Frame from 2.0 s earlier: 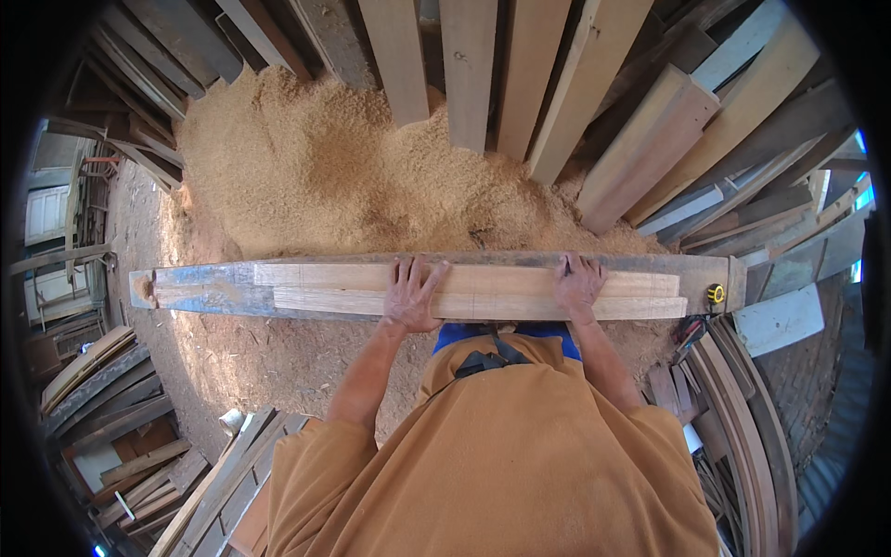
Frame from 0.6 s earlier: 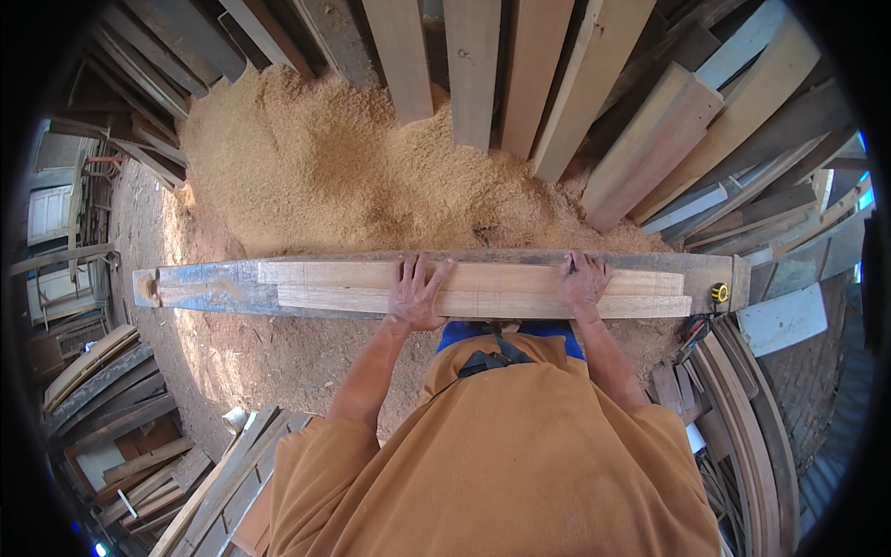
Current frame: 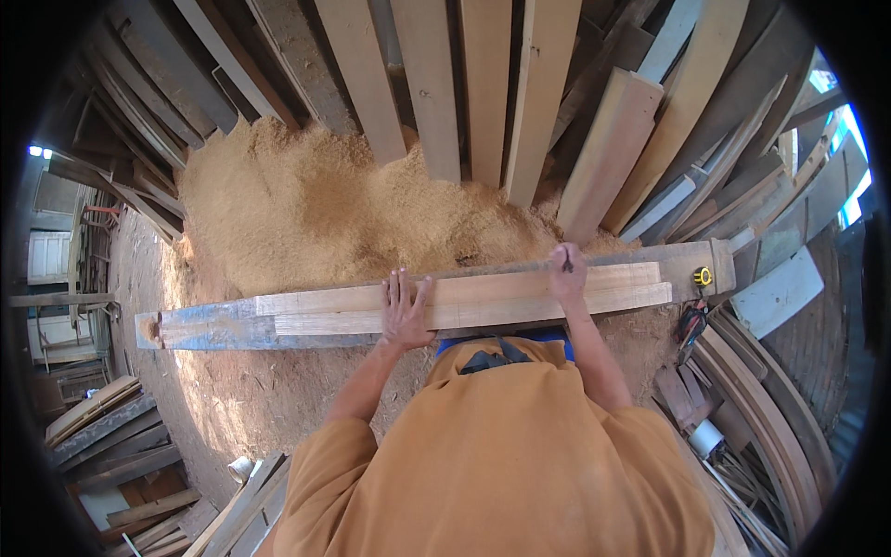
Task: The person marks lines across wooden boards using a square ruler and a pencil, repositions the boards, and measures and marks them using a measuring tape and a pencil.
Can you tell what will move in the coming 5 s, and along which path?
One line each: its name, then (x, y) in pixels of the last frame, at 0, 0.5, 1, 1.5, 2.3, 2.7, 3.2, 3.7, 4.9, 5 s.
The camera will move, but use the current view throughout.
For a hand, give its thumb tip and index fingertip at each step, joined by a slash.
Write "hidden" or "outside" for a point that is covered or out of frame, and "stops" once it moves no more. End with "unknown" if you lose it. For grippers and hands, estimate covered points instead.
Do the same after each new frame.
yellow and black tape measure: (703, 277) (703, 277) (703, 277) (694, 276) (690, 243) (531, 315) (447, 346) (467, 334) (448, 301) (447, 300)
dark pencil: (567, 258) (661, 291) (680, 304) hidden hidden (552, 305) hidden hidden hidden hidden
left hand: (433, 330)/(429, 277) (496, 327)/(513, 280) (493, 326)/(518, 296) (522, 339)/(521, 301) (526, 330)/(523, 296) (502, 323)/(503, 313) (451, 340)/(450, 337) (375, 321)/(377, 314) (307, 301)/(304, 295) (307, 300)/(304, 295)
right hand: (558, 252)/(557, 248) (658, 284)/(661, 278) (677, 297)/(691, 296) (680, 282)/(701, 279) (701, 248)/(690, 237) (533, 303)/(535, 296) (436, 355)/(451, 335) (476, 343)/(472, 317) (470, 300)/(464, 286) (467, 301)/(461, 287)

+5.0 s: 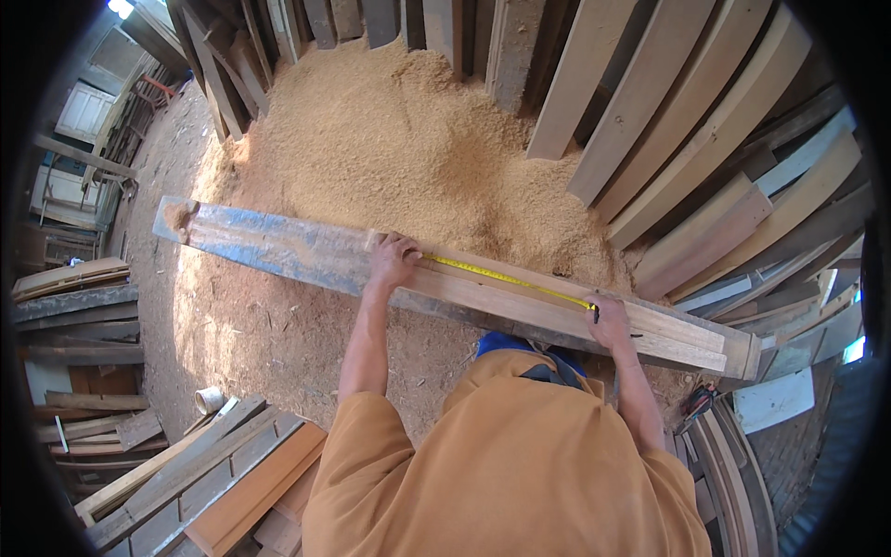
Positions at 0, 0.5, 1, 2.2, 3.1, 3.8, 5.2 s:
yellow and black tape measure: (594, 309) (587, 306) (583, 306) (583, 305) (637, 326) stops
left hand: (418, 255)/(416, 247) (420, 255)/(418, 247) (417, 254)/(417, 249) (416, 254)/(415, 249) (398, 255)/(396, 250) (392, 253)/(392, 249) (385, 253)/(388, 247)
right hand: (589, 316)/(587, 301) (585, 313)/(581, 300) (581, 312)/(578, 299) (579, 313)/(576, 299) (627, 333)/(629, 315) (621, 336)/(625, 319) (618, 337)/(623, 318)

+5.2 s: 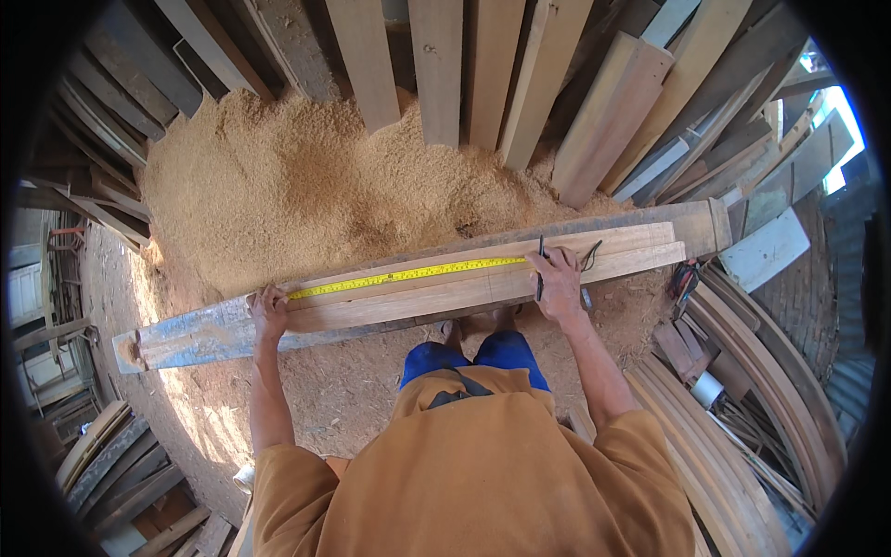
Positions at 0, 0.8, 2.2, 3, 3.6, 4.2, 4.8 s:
yellow and black tape measure: (546, 260) (515, 305) (532, 340) (627, 315) (685, 241) (669, 246) (672, 240)
dark pencil: (540, 249) (513, 283) hidden hidden hidden hidden hidden
left hand: (280, 301)/(279, 295) (332, 299)/(326, 293) (428, 315)/(452, 281) (471, 305)/(502, 267) (567, 294)/(596, 258) (579, 294)/(604, 259) (581, 293)/(606, 257)
right hand: (534, 279)/(529, 257) (513, 313)/(506, 291) (527, 345)/(533, 326) (623, 310)/(629, 306) (681, 238)/(688, 234) (662, 247)/(679, 238) (666, 240)/(682, 233)

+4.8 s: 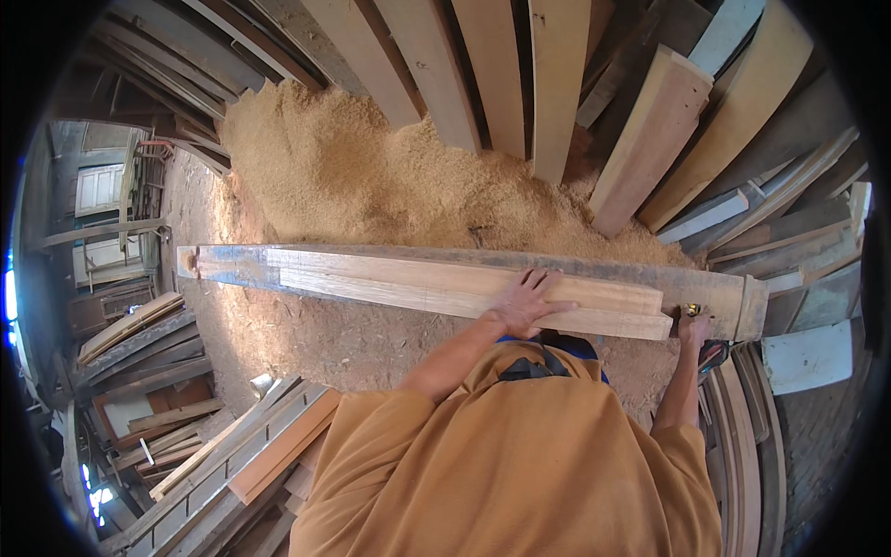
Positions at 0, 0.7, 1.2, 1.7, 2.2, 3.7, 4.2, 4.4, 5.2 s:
yellow and black tape measure: (692, 309) (691, 311) (686, 310) (709, 295) (560, 311) (576, 278) stops
left hand: (539, 331)/(576, 305) (540, 332)/(578, 305) (541, 331)/(578, 303) (539, 329)/(577, 303) (540, 312)/(545, 295) (418, 259)/(417, 255) stops
right hand: (684, 306)/(707, 305) (681, 310)/(702, 306) (679, 314)/(701, 307) (705, 294)/(708, 291) (543, 318)/(557, 299) (575, 278)/(584, 274) stops

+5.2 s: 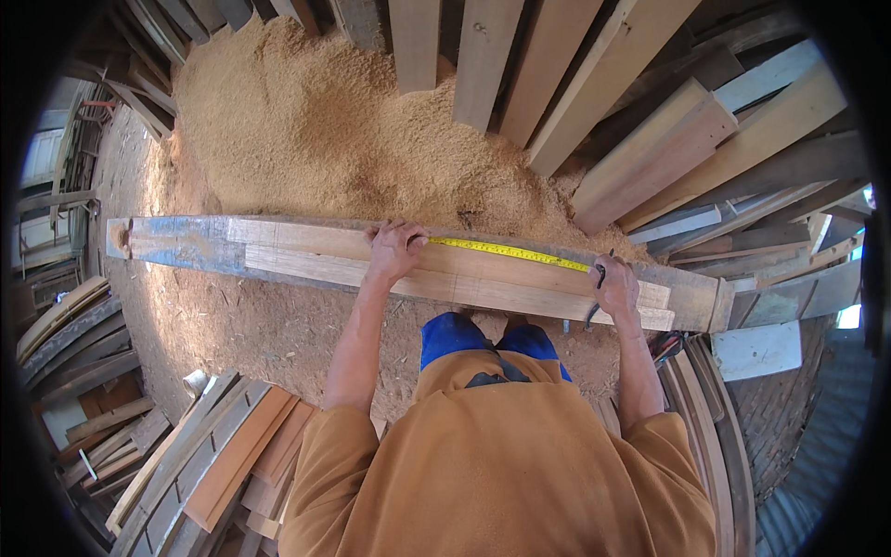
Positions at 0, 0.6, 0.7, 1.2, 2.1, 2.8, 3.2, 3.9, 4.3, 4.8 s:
yellow and black tape measure: (600, 272) (616, 276) (617, 277) (614, 274) (613, 275) (652, 287) (663, 295) (655, 297) stops
left hand: (421, 241)/(420, 238) (452, 246)/(449, 243) (453, 246)/(450, 243) (450, 244)/(447, 242) (448, 245)/(445, 242) (426, 245)/(427, 242) (409, 247)/(408, 243) (396, 249)/(395, 244) stops
right hand: (592, 273)/(598, 270) (611, 275)/(615, 271) (612, 275)/(616, 272) (608, 275)/(612, 272) (606, 275)/(611, 272) (643, 286)/(650, 282) (658, 292)/(665, 286) stops

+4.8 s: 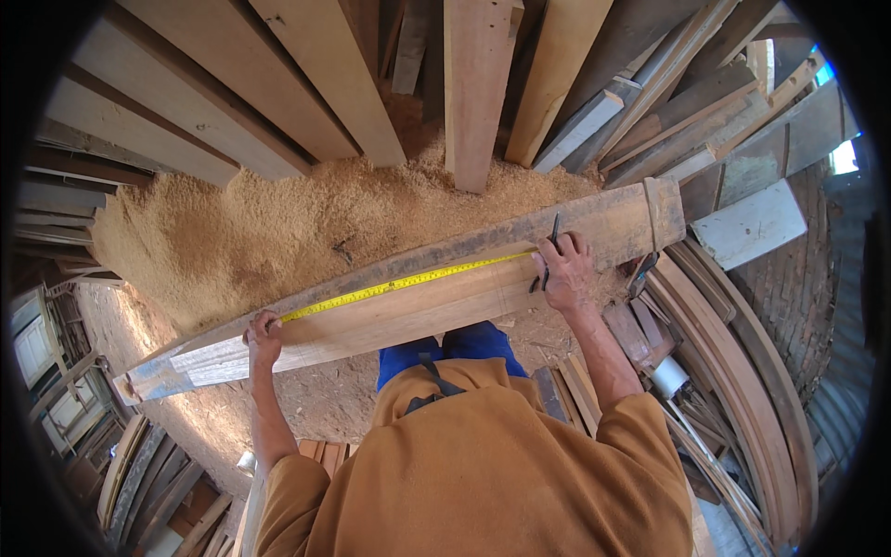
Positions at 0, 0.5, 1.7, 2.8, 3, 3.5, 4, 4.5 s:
yellow and black tape measure: (543, 255) (543, 256) (541, 254) (538, 253) (461, 274) (319, 317) (310, 313) (307, 315)
dark pencil: (554, 227) (554, 228) (555, 227) (554, 226) (473, 244) (346, 280) (341, 278) (336, 279)
left hand: (277, 325)/(275, 320) (277, 324)/(275, 320) (278, 323)/(275, 319) (294, 314)/(292, 310) (289, 313)/(289, 309) (206, 341)/(206, 337) stops
right hand: (537, 256)/(543, 244) (537, 257)/(542, 244) (537, 256)/(542, 243) (534, 252)/(539, 238) (458, 274)/(467, 260) (343, 303)/(349, 297) (340, 300)/(344, 295) (334, 301)/(340, 295)

